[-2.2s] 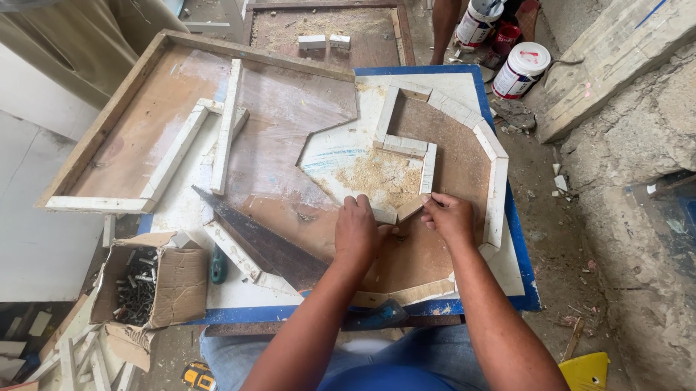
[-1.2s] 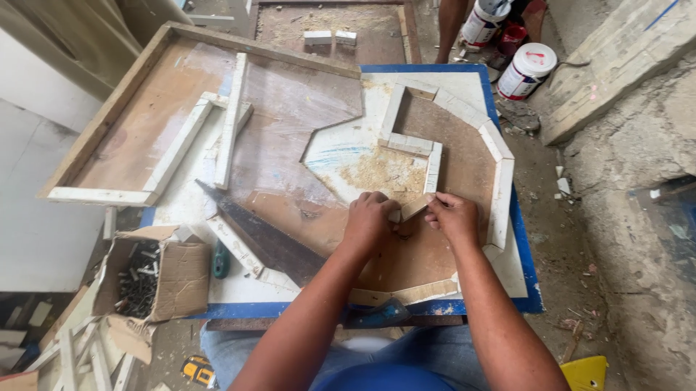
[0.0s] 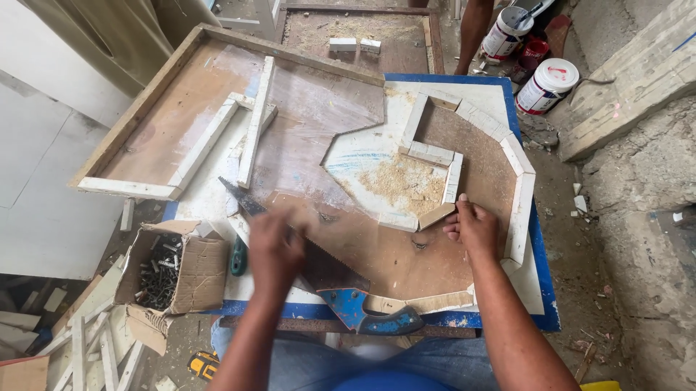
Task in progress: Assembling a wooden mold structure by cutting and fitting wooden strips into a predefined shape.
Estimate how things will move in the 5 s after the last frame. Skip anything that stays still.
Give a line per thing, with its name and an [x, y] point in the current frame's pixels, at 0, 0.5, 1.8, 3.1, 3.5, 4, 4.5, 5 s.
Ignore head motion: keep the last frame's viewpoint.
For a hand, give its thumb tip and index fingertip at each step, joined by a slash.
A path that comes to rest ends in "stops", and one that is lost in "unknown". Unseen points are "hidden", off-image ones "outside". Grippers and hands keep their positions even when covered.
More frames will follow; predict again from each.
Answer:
long white wooden strip: [257, 122] [257, 122] [342, 183] [332, 207] stops
short white wooden block: [398, 220] [400, 214] [349, 150] stops
left hand: [306, 224]/[295, 209] [388, 223]/[391, 208] [355, 223]/[371, 210] [403, 231]/[406, 213] [415, 231]/[413, 221] [391, 231]/[398, 219] [356, 216]/[364, 213] [351, 218]/[362, 209]
right hand: [465, 197]/[457, 206] [453, 200]/[455, 206] [447, 205]/[456, 204] stops

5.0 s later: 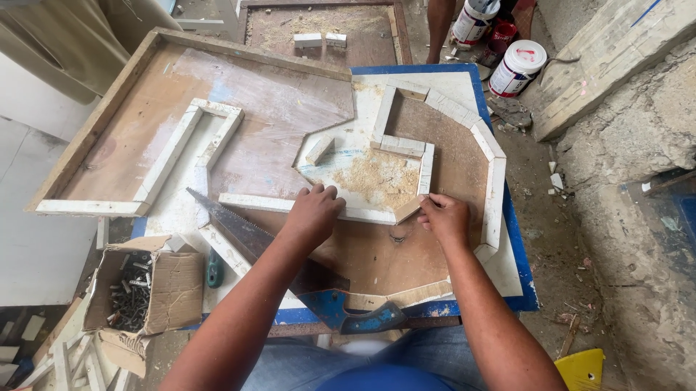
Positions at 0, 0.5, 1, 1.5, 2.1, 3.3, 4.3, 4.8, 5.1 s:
left hand: [327, 219]/[337, 209] [328, 215]/[335, 211] [329, 216]/[335, 211] [332, 219]/[337, 210] [333, 220]/[338, 211] [333, 223]/[339, 212] [335, 206]/[338, 211] stops
right hand: [420, 197]/[430, 195] [420, 197]/[429, 195] [419, 201]/[430, 195] [421, 200]/[430, 194] [420, 202]/[431, 195] [423, 203]/[433, 197] [423, 205]/[433, 199] [424, 211]/[436, 202] [426, 210]/[437, 200]

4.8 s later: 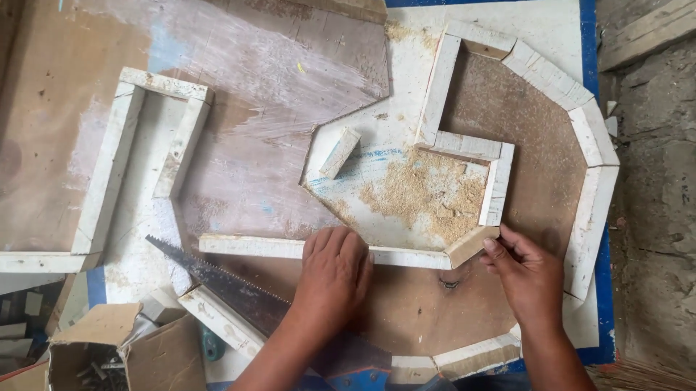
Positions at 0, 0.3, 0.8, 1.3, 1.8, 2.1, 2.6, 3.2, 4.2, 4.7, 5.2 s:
left hand: [369, 254]/[357, 259] [367, 256]/[357, 264] [365, 254]/[359, 228] [363, 254]/[357, 225] [363, 254]/[357, 226] [364, 254]/[356, 225] [366, 253]/[355, 225] [365, 253]/[356, 224] [363, 250]/[359, 218] [360, 240]/[361, 229] [361, 243]/[356, 238]
right hand: [487, 243]/[501, 222] [490, 242]/[503, 220] [489, 242]/[503, 219] [489, 242]/[501, 219] [490, 241]/[502, 218] [490, 241]/[503, 219] [490, 241]/[502, 218] [490, 241]/[503, 218] [489, 235]/[499, 218] [470, 330]/[483, 310] outside/[396, 361]

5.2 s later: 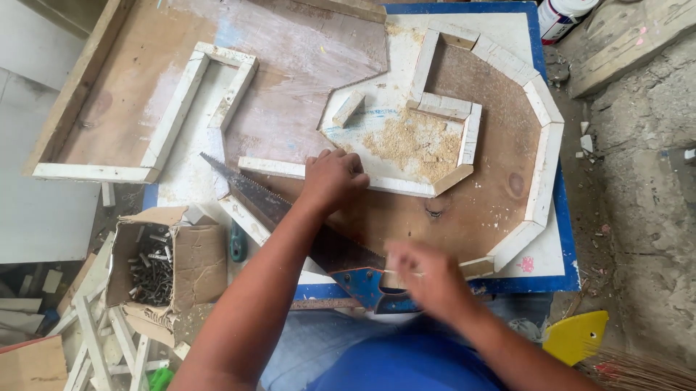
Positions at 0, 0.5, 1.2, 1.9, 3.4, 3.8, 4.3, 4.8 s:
long white wooden strip: [336, 177] [337, 175] [336, 176] [310, 98] [370, 119] [368, 116] [368, 119] [376, 116]
hand saw with blue handle: [324, 245] [324, 245] [325, 248] [345, 245] [440, 150] [416, 107] [419, 109] [420, 104]
left hand: [360, 178]/[357, 179] [364, 175]/[360, 175] [359, 179]/[361, 185] [349, 100]/[349, 106] [385, 108]/[394, 113] [390, 114]/[390, 101] [392, 105]/[383, 113] [403, 98]/[387, 110]
right hand: [383, 273]/[385, 252] [374, 249]/[378, 226] [379, 316]/[370, 289] [413, 322]/[404, 282] [479, 229]/[479, 198] [449, 178]/[449, 148] stops

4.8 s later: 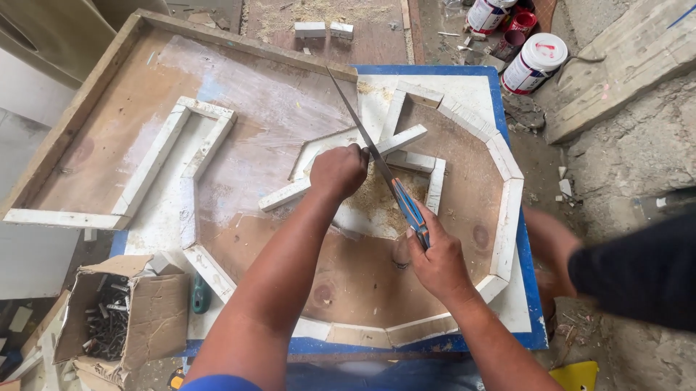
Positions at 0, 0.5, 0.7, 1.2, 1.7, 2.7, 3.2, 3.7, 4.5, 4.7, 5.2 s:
hand saw with blue handle: [380, 161] [389, 173] [374, 149] [369, 139] [394, 188] [370, 145] [418, 230] [370, 148] [398, 195] [420, 233] [418, 228]
right hand: [412, 233]/[413, 202] [419, 238]/[420, 211] [406, 216]/[406, 188] [403, 212]/[403, 183] [428, 255]/[431, 227] [396, 207]/[394, 171] [444, 299]/[448, 265] [402, 213]/[400, 180] [428, 261]/[425, 228] [454, 297]/[454, 263] [448, 292]/[449, 262]

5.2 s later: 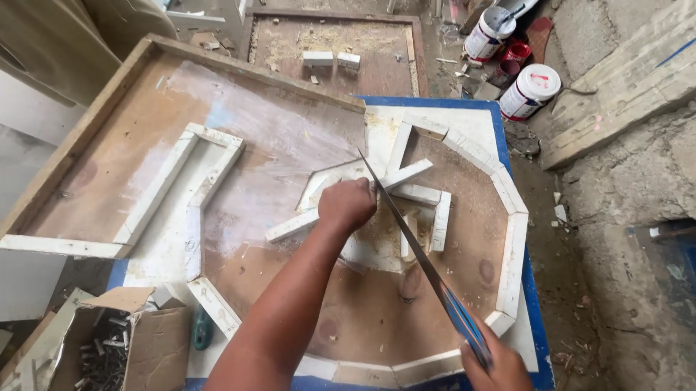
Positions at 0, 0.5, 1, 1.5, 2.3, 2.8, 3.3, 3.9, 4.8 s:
hand saw with blue handle: [424, 264] [395, 208] [383, 190] [413, 239] [378, 179] [403, 224] [440, 280] [439, 282] [395, 206]
right hand: [456, 333]/[455, 300] [426, 279]/[422, 244] [414, 260]/[410, 232] [446, 311]/[447, 282] [411, 256]/[409, 225] [435, 290]/[439, 265] [473, 355]/[480, 323] [475, 350]/[477, 320] [429, 278]/[429, 251]

